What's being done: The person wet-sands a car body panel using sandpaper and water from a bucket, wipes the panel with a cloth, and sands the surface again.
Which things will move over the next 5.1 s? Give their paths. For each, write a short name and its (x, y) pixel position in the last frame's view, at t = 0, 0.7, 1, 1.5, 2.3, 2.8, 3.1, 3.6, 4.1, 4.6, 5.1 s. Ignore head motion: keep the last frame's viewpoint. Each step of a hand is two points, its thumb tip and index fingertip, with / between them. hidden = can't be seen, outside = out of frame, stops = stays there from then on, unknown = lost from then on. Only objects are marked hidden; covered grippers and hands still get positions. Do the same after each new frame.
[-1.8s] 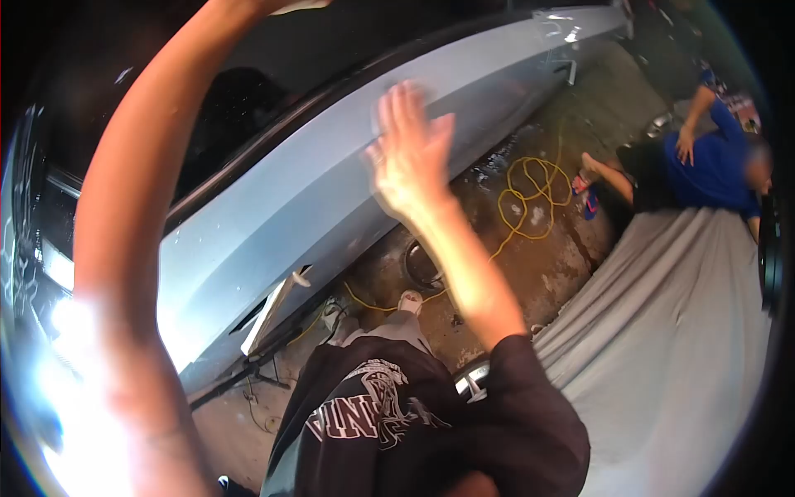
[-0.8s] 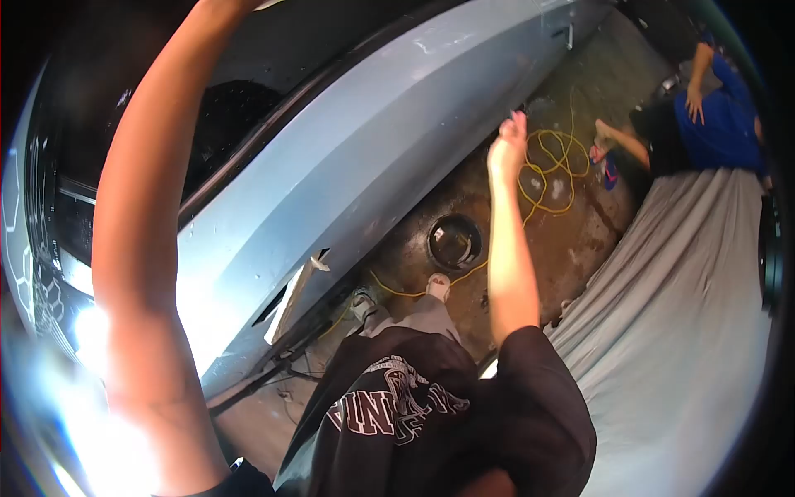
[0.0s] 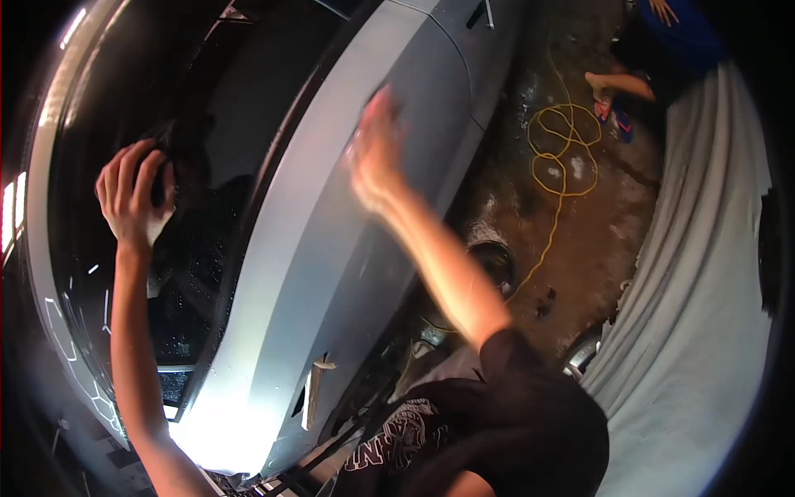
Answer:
small dark sandpaper sheet: (374, 112) (422, 138) (412, 154) (420, 168) (352, 242) (373, 215) (365, 230) (395, 206) (377, 255) (325, 254) (321, 279)
dark wet cloth: (158, 169) (159, 169) (155, 178) (153, 176) hidden hidden hidden hidden (150, 203) (150, 195) (154, 204)
left hand: (157, 163)/(156, 151) (162, 161)/(162, 150) (159, 162)/(159, 149) (160, 163)/(158, 153) (156, 170)/(149, 163) (158, 168)/(153, 163) (154, 176)/(150, 171) (155, 177)/(151, 170) (154, 183)/(149, 178) (151, 180)/(147, 175) (153, 178)/(147, 171)
right hand: (353, 144)/(376, 105) (404, 146)/(424, 127) (401, 167)/(420, 144) (406, 173)/(422, 153) (327, 285)/(336, 250) (362, 234)/(372, 205) (369, 220)/(383, 188) (389, 236)/(398, 212) (370, 263)/(372, 254) (297, 285)/(338, 240) (300, 300)/(339, 256)

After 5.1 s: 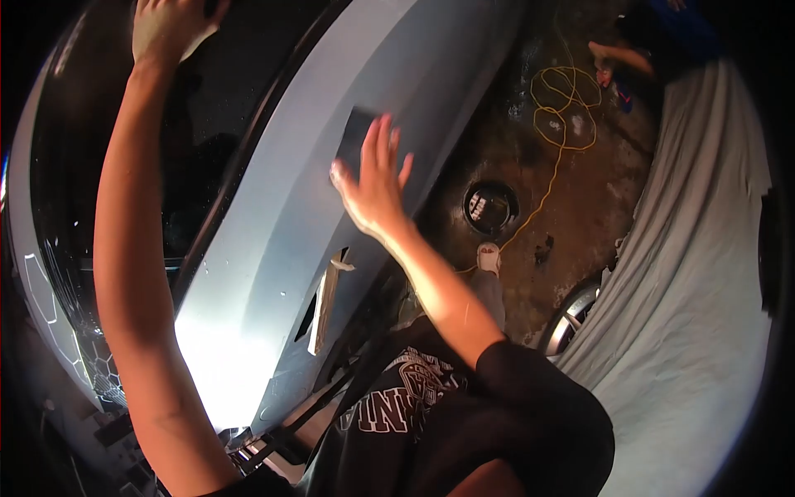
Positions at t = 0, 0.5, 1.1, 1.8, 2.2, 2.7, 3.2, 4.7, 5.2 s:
small dark sandpaper sheet: (359, 143) (415, 68) (453, 127) (541, 278) (530, 265) (513, 337) (551, 231) (597, 290) (513, 289)
dark wet cloth: (209, 7) (208, 5) (237, 18) (416, 90) (496, 192) (485, 217) (535, 213) (350, 40) (221, 323)
left hand: outside outside (272, 19)/(256, 8) (435, 107)/(444, 101) (505, 202)/(496, 190) (488, 227)/(489, 214) (528, 219)/(530, 206) (344, 29)/(350, 13) (216, 330)/(221, 320)
right hand: (333, 164)/(380, 122) (404, 71)/(429, 55) (443, 137)/(454, 109) (536, 277)/(541, 271) (532, 267)/(536, 261) (514, 335)/(516, 332) (553, 235)/(552, 232) (595, 290)/(595, 283) (507, 290)/(510, 279)

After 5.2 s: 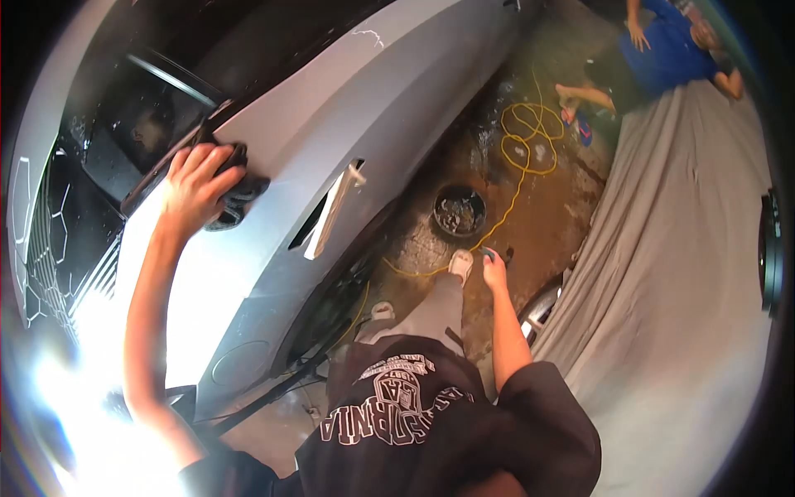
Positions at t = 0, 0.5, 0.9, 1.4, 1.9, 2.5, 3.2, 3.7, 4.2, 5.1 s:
small dark sandpaper sheet: (491, 256) (484, 323) (482, 313) (424, 195) (428, 92) (425, 95) (425, 95) (416, 106) (412, 95) (464, 289)
dark wet cloth: (231, 184) (213, 246) (324, 56) (317, 59) (316, 59) (325, 58) (319, 58) (319, 59) (326, 58) (309, 65)
left hand: (216, 200)/(239, 171) (227, 257)/(231, 242) (329, 53)/(348, 31) (312, 56)/(326, 38) (310, 58)/(322, 41) (321, 58)/(329, 42) (313, 57)/(323, 42) (313, 58)/(324, 41) (319, 57)/(328, 41) (315, 67)/(340, 48)
right hand: (485, 256)/(487, 248) (481, 319)/(486, 316) (482, 311)/(483, 308) (434, 184)/(437, 173) (415, 100)/(428, 66) (414, 104)/(421, 65) (420, 104)/(427, 64) (407, 114)/(418, 70) (405, 106)/(424, 65) (470, 280)/(466, 274)

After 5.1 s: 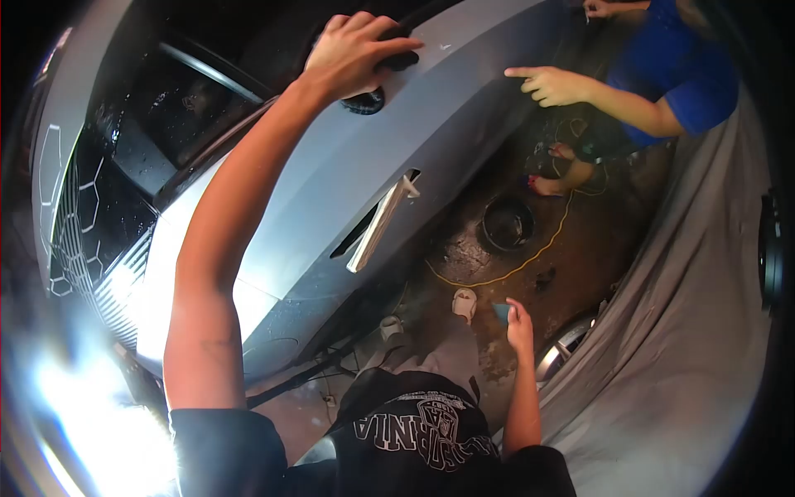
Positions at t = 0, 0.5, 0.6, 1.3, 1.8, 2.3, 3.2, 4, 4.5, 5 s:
small dark sandpaper sheet: (503, 313) (444, 347) (433, 343) (292, 250) (251, 257) (240, 255) (289, 157) (245, 254) (345, 184) (300, 246)
dark wet cloth: (370, 65) (246, 260) (237, 280) hidden hidden hidden (69, 177) (69, 177) (76, 179) (77, 177)
left hand: (377, 68)/(406, 51) (263, 291)/(265, 275) (251, 297)/(251, 286) (73, 177)/(59, 180) (74, 179)/(58, 180) (72, 177)/(57, 175) (83, 167)/(66, 164) (82, 166)/(66, 165) (83, 164)/(67, 161) (87, 157)/(71, 159)
right hand: (511, 305)/(508, 297) (447, 345)/(451, 335) (434, 341)/(438, 330) (273, 270)/(286, 234) (254, 286)/(236, 248) (250, 294)/(226, 263) (245, 199)/(259, 153) (250, 288)/(234, 256) (295, 222)/(327, 187) (304, 211)/(339, 174)

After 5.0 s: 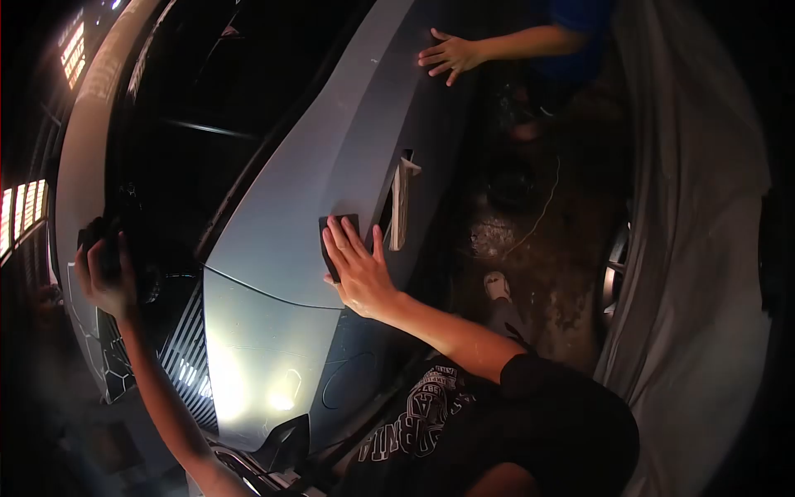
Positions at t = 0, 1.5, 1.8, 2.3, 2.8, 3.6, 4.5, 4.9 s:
small dark sandpaper sheet: (339, 245) (391, 67) (365, 131) (363, 135) (364, 133) (373, 124) (386, 60) (391, 51)
right hand: (330, 214)/(346, 170) (366, 86)/(390, 64) (341, 169)/(360, 127) (332, 170)/(356, 131) (336, 160)/(364, 126) (340, 153)/(368, 117) (362, 84)/(384, 58) (364, 76)/(386, 56)

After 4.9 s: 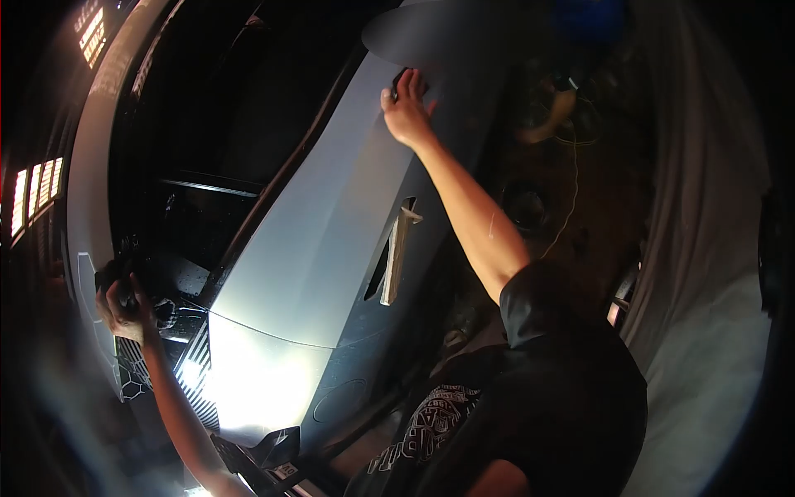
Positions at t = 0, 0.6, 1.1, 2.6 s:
small dark sandpaper sheet: (405, 84) (321, 324) (339, 281) (267, 316)
left hand: (127, 274)/(117, 282) (131, 272)/(117, 276) (135, 274)/(116, 267) (127, 267)/(115, 265)
right hand: (372, 114)/(400, 88) (311, 332)/(319, 296) (312, 311)/(335, 278) (296, 349)/(268, 330)

